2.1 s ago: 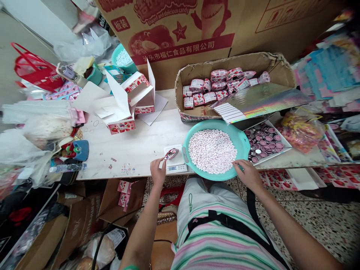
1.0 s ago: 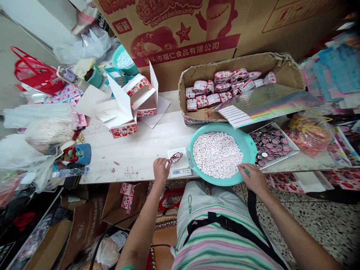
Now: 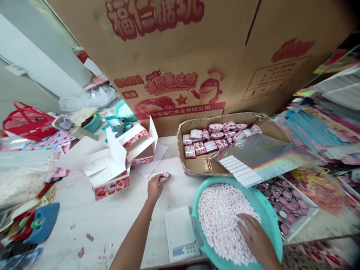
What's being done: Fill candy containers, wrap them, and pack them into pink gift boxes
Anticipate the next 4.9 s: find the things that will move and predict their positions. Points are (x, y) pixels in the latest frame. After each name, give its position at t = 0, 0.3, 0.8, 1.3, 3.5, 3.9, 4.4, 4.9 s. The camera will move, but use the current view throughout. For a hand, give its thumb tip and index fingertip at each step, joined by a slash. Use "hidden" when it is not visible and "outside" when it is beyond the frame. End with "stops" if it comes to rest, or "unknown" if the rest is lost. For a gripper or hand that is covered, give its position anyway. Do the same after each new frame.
small pink patterned candy container: (190, 151) (190, 151) (188, 146) (194, 144) (242, 239) (246, 243) (245, 239) (218, 240)
left hand: (163, 181)/(163, 176) (179, 161)/(177, 152) (194, 157)/(194, 145) (199, 150)/(198, 141) (250, 261)/(244, 238) (255, 261)/(253, 239) (255, 257)/(251, 235) (229, 259)/(218, 241)
right hand: (240, 226)/(237, 218) (234, 210)/(234, 200) (222, 196)/(226, 188) (218, 213)/(218, 209) (265, 226)/(253, 235) (268, 223)/(257, 232) (269, 229)/(257, 236) (237, 237)/(237, 233)

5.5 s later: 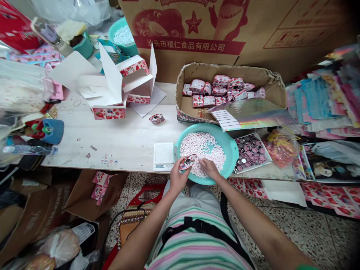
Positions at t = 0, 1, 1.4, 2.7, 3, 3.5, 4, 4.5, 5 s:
small pink patterned candy container: (187, 163) (197, 165) (186, 162) (200, 164) (200, 165) (201, 165) (190, 168) (162, 155) (160, 153)
left hand: (190, 167)/(187, 158) (196, 171)/(196, 160) (187, 168)/(184, 158) (201, 173)/(203, 160) (201, 172)/(205, 160) (203, 172)/(205, 160) (191, 175)/(189, 164) (162, 161)/(160, 153) (161, 158)/(156, 150)
right hand: (198, 160)/(204, 166) (213, 148)/(213, 155) (194, 168)/(199, 168) (215, 149)/(210, 155) (215, 148)/(210, 154) (215, 148)/(213, 160) (237, 147)/(236, 160) (211, 165)/(211, 172) (209, 167)/(210, 173)

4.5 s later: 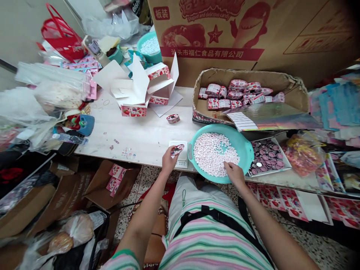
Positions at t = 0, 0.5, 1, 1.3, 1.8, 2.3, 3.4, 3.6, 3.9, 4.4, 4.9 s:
left hand: (178, 154)/(177, 147) (176, 153)/(172, 144) (168, 174)/(160, 166) (169, 173)/(162, 165) (169, 172)/(164, 166) (159, 173)/(155, 168) (150, 168)/(149, 164) stops
right hand: (225, 163)/(225, 170) (222, 164)/(224, 171) (221, 165)/(222, 172) (221, 166)/(222, 171) (218, 158)/(217, 160) (196, 153)/(197, 152) (195, 147)/(197, 146) (201, 157)/(204, 155) (201, 160)/(204, 158) (207, 159)/(207, 160) (211, 158)/(213, 158)

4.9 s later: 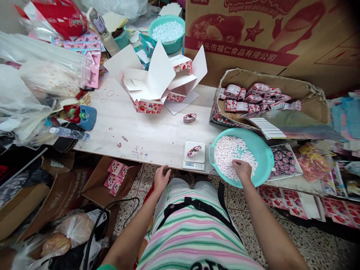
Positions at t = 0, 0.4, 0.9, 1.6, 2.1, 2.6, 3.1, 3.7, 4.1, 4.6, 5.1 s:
left hand: (169, 170)/(169, 167) (167, 171)/(167, 168) (164, 175)/(163, 172) (166, 174)/(166, 171) (169, 175)/(169, 172) (175, 171)/(174, 169) (174, 171)/(174, 169) (166, 174)/(167, 172) (165, 174)/(165, 172) (164, 173)/(164, 171) (170, 171)/(171, 167)
right hand: (233, 162)/(233, 162) (204, 150)/(201, 150) (197, 152)/(196, 149) (220, 162)/(221, 160) (220, 161)/(221, 162) (227, 159)/(226, 159) (228, 156)/(228, 155) (196, 149)/(194, 149) (194, 151)/(192, 149) (200, 148)/(198, 146) (211, 152)/(210, 149)

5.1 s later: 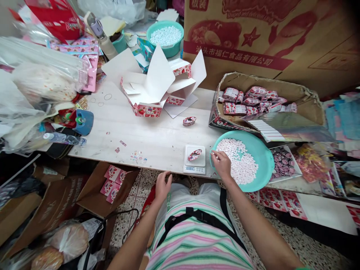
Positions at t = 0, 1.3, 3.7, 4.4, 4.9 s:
small pink patterned candy container: (195, 154) (192, 115) (188, 117) stops
small pink patterned candy container: hidden hidden hidden (265, 114) (272, 111)
left hand: (172, 176)/(172, 172) (203, 118)/(200, 107) (142, 131)/(134, 129) (261, 114)/(267, 112) (271, 116)/(270, 108)
right hand: (213, 155)/(211, 152) (290, 140)/(271, 144) (238, 166)/(234, 170) (246, 148)/(245, 145) (234, 151)/(235, 146)

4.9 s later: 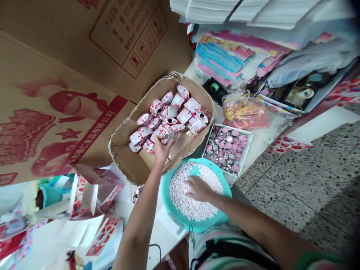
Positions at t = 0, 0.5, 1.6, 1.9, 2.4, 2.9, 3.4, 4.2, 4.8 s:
small pink patterned candy container: (168, 137) (151, 195) (190, 247) (190, 247) (184, 244) (183, 243) (182, 246) (181, 250) (178, 252)
left hand: (172, 141)/(163, 137) (155, 200)/(148, 193) (193, 253)/(189, 241) (195, 253)/(189, 240) (191, 252)/(182, 239) (191, 251)/(182, 238) (191, 252)/(183, 241) (190, 257)/(180, 243) (186, 260)/(176, 249)
right hand: (187, 196)/(186, 184) (188, 202)/(189, 193) (189, 227)/(192, 235) (182, 238)/(185, 241) (177, 245)/(179, 254) unknown

